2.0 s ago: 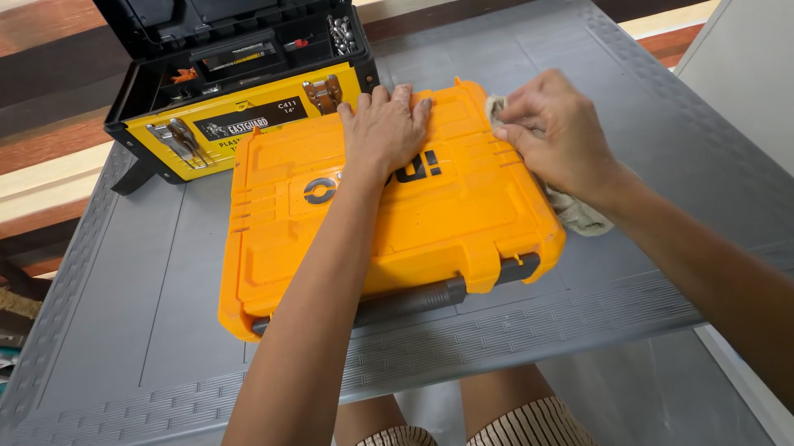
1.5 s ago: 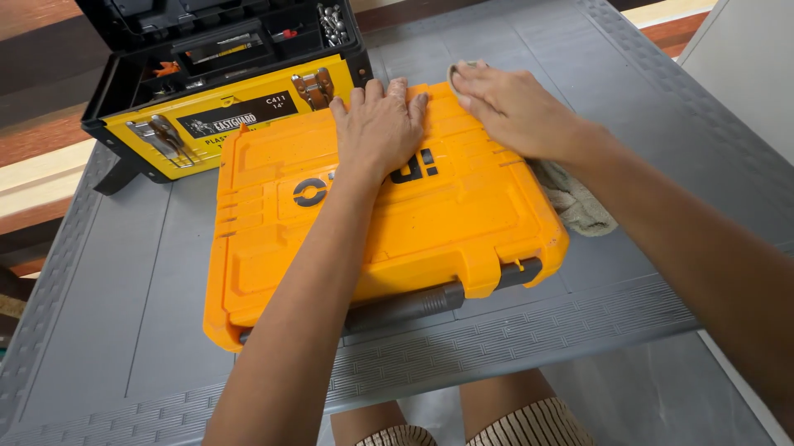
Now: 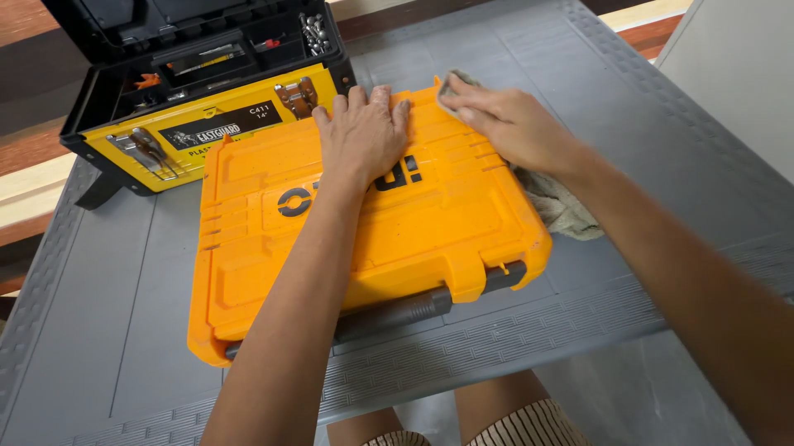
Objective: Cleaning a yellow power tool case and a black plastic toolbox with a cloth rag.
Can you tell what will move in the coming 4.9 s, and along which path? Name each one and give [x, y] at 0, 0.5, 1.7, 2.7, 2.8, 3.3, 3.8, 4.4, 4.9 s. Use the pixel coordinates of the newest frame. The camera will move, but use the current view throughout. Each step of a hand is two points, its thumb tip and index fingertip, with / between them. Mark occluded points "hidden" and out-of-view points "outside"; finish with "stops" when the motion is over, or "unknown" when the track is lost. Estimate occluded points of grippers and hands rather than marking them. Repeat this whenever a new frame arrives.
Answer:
yellow INGCO power tool case: [370, 217] [370, 211] [380, 208] [377, 217] [376, 213] [375, 194] stops
beige cloth rag: [540, 188] [542, 199] [533, 186] [418, 115] [423, 112] [462, 119] [443, 97] [413, 105] [425, 104]
left hand: [403, 103]/[384, 91] [402, 103]/[382, 90] [305, 93]/[318, 82] [185, 57]/[267, 68] [183, 58]/[269, 70] [191, 56]/[273, 74] [203, 55]/[278, 78] stops
right hand: [464, 114]/[445, 95] [464, 130]/[446, 118] [443, 97]/[436, 98] [286, 143]/[274, 135] [297, 134]/[293, 134] [426, 86]/[419, 86] [379, 115]/[367, 114] [389, 111]/[375, 113] [378, 119]/[366, 118]

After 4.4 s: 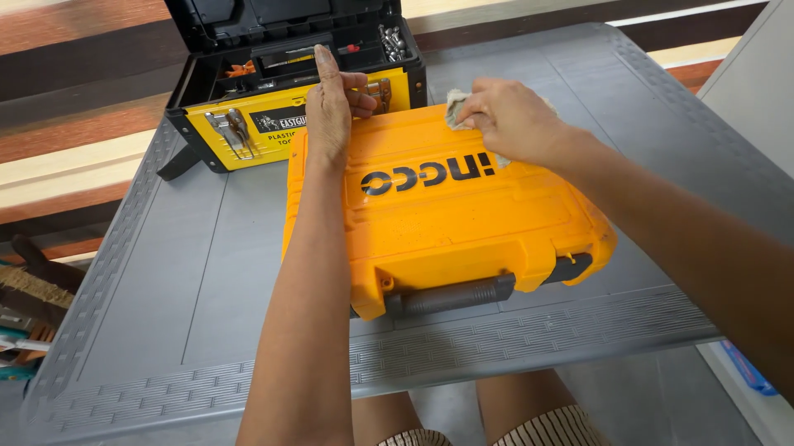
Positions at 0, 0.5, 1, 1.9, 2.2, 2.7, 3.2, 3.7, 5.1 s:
beige cloth rag: [496, 118] [510, 118] [522, 118] [518, 121] [511, 123] [498, 120] [483, 114] [498, 115] [479, 101]
left hand: [318, 57]/[368, 82] [321, 55]/[369, 82] [317, 55]/[366, 83] [329, 59]/[369, 88] [330, 62]/[368, 91] [285, 59]/[341, 66] [320, 71]/[338, 98] [254, 80]/[304, 99] [263, 74]/[304, 103]
right hand: [472, 121]/[457, 121] [461, 127]/[449, 125] [456, 122]/[445, 123] [439, 132]/[418, 128] [432, 154]/[417, 153] [374, 145]/[365, 135] [459, 125]/[433, 116] [448, 117]/[419, 112] [429, 124]/[411, 117]

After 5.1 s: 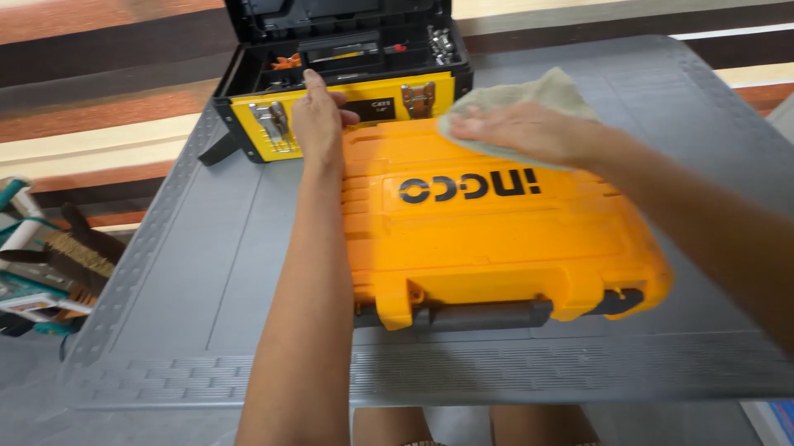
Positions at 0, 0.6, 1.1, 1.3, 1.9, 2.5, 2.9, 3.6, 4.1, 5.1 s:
yellow INGCO power tool case: [481, 213] [474, 220] [474, 216] [476, 215] [464, 221] [471, 223] [472, 218] [473, 220] [469, 213] [505, 245]
beige cloth rag: [527, 109] [501, 123] [557, 111] [558, 121] [547, 198] [473, 191] [548, 195] [556, 148] [574, 100] [654, 225]
left hand: [307, 70]/[345, 101] [315, 70]/[345, 103] [316, 73]/[346, 105] [319, 72]/[348, 107] [323, 78]/[346, 113] [317, 77]/[342, 111] [322, 76]/[346, 109] [326, 73]/[350, 109] [327, 69]/[352, 104] [529, 258]/[497, 158]
right hand: [473, 131]/[453, 121] [385, 154]/[371, 139] [513, 152]/[517, 115] [553, 170]/[538, 148] [560, 286]/[522, 267] [425, 309]/[381, 285] [634, 274]/[589, 257] [592, 184]/[566, 158] [587, 153]/[575, 129] [637, 156]/[626, 117]

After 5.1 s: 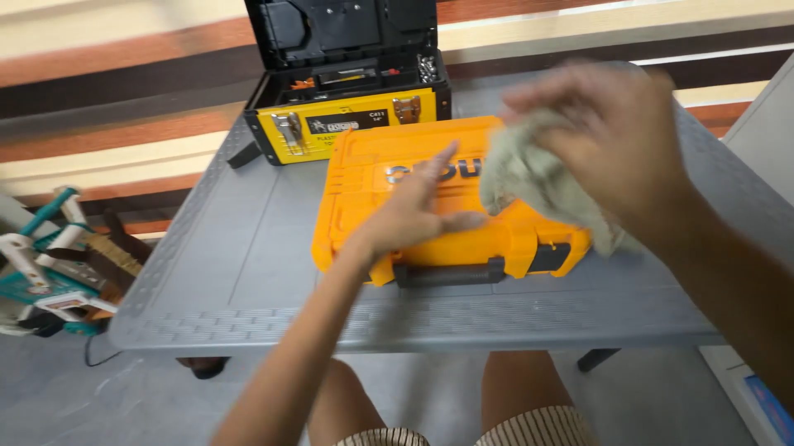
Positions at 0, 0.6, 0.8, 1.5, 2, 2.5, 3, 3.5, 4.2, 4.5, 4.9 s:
yellow INGCO power tool case: [453, 198] [453, 198] [453, 198] [439, 193] [424, 149] [393, 101] [354, 36] outside outside [330, 17] outside
beige cloth rag: [540, 173] [286, 132] [329, 187] [313, 202] [297, 222] [290, 168] [254, 100] [242, 14] [268, 68] [301, 42] [295, 22]
left hand: [480, 223]/[457, 148] [205, 50]/[227, 38] [363, 163]/[332, 126] [314, 196]/[323, 175] [267, 135]/[276, 123] [255, 80]/[266, 76] [239, 24]/[280, 45] [239, 11]/[257, 33] outside outside [303, 7]/outside
right hand: [527, 127]/[514, 100] [454, 250]/[452, 239] [440, 290]/[428, 262] [429, 276]/[440, 255] [398, 161]/[416, 126] [383, 75]/[396, 44] [371, 18]/[393, 21] outside outside [361, 10]/[408, 36] [349, 26]/[403, 56]

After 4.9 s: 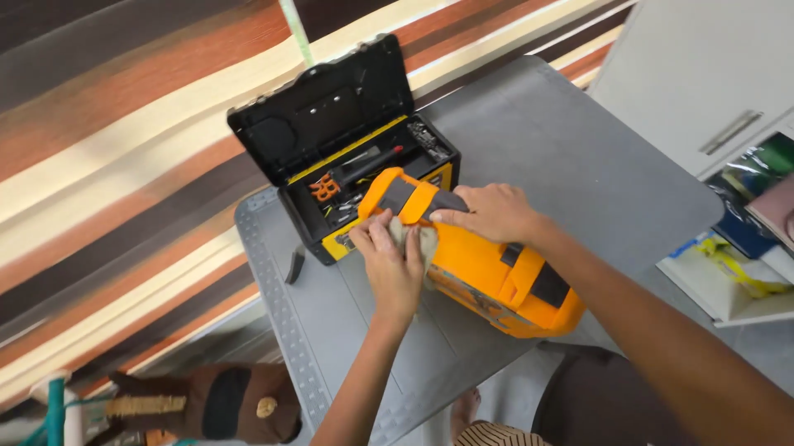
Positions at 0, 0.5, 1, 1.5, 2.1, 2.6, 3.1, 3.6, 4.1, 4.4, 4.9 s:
yellow INGCO power tool case: [474, 258] [455, 245] [431, 240] [436, 247] [437, 245] [440, 248] [442, 250] [441, 250] [433, 245] [432, 253] [421, 253]
beige cloth rag: [412, 242] [418, 234] [399, 222] [400, 221] [393, 213] [386, 255] [410, 173] [388, 180] [367, 203] [359, 203] [366, 188]
left hand: [413, 229]/[388, 213] [414, 231]/[404, 204] [424, 246]/[417, 215] [422, 229]/[436, 213] [423, 230]/[429, 217] [371, 212]/[377, 203] [432, 157]/[434, 140] [396, 199]/[391, 171] [356, 226]/[368, 201] [343, 220]/[357, 200] [384, 178]/[396, 159]
right hand: [436, 218]/[463, 208] [428, 204]/[455, 196] [413, 201]/[443, 205] [425, 187]/[451, 203] [423, 187]/[450, 208] [427, 189]/[455, 209] [436, 185]/[452, 206] [430, 183]/[454, 205] [414, 188]/[445, 200] [414, 186]/[451, 203] [410, 183]/[446, 216]

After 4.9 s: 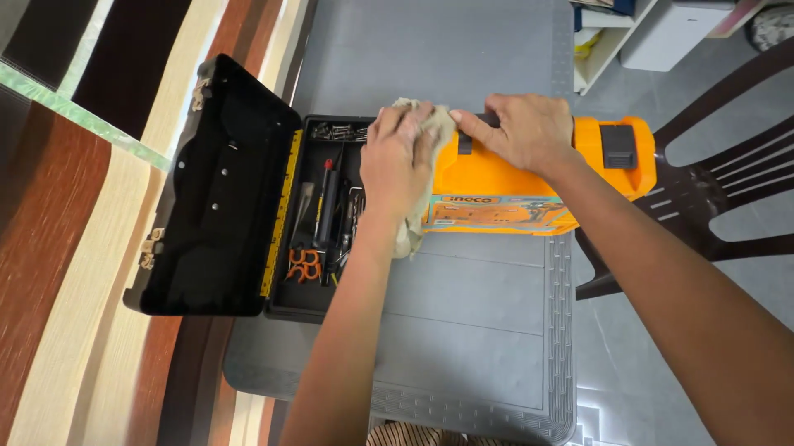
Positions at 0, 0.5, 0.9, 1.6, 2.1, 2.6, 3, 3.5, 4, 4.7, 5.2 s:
beige cloth rag: [416, 161] [400, 169] [371, 209] [434, 204] [425, 186] [433, 163] [440, 175] [437, 180] [471, 171] [486, 180] [476, 219]
left hand: [430, 135]/[429, 104] [404, 164]/[377, 137] [362, 206]/[347, 188] [434, 188]/[424, 185] [437, 195]/[432, 180] [463, 119]/[444, 100] [446, 100]/[431, 116] [467, 198]/[469, 161] [498, 199]/[495, 155] [499, 208]/[512, 174] [481, 239]/[483, 196]
right hand: [455, 120]/[498, 129] [454, 125]/[493, 129] [456, 126]/[493, 128] [457, 122]/[495, 124] [456, 120]/[496, 126] [471, 97]/[492, 124] [471, 99]/[490, 125] [470, 98]/[490, 124] [465, 110]/[486, 125] [466, 119]/[488, 129] [464, 121]/[487, 132]

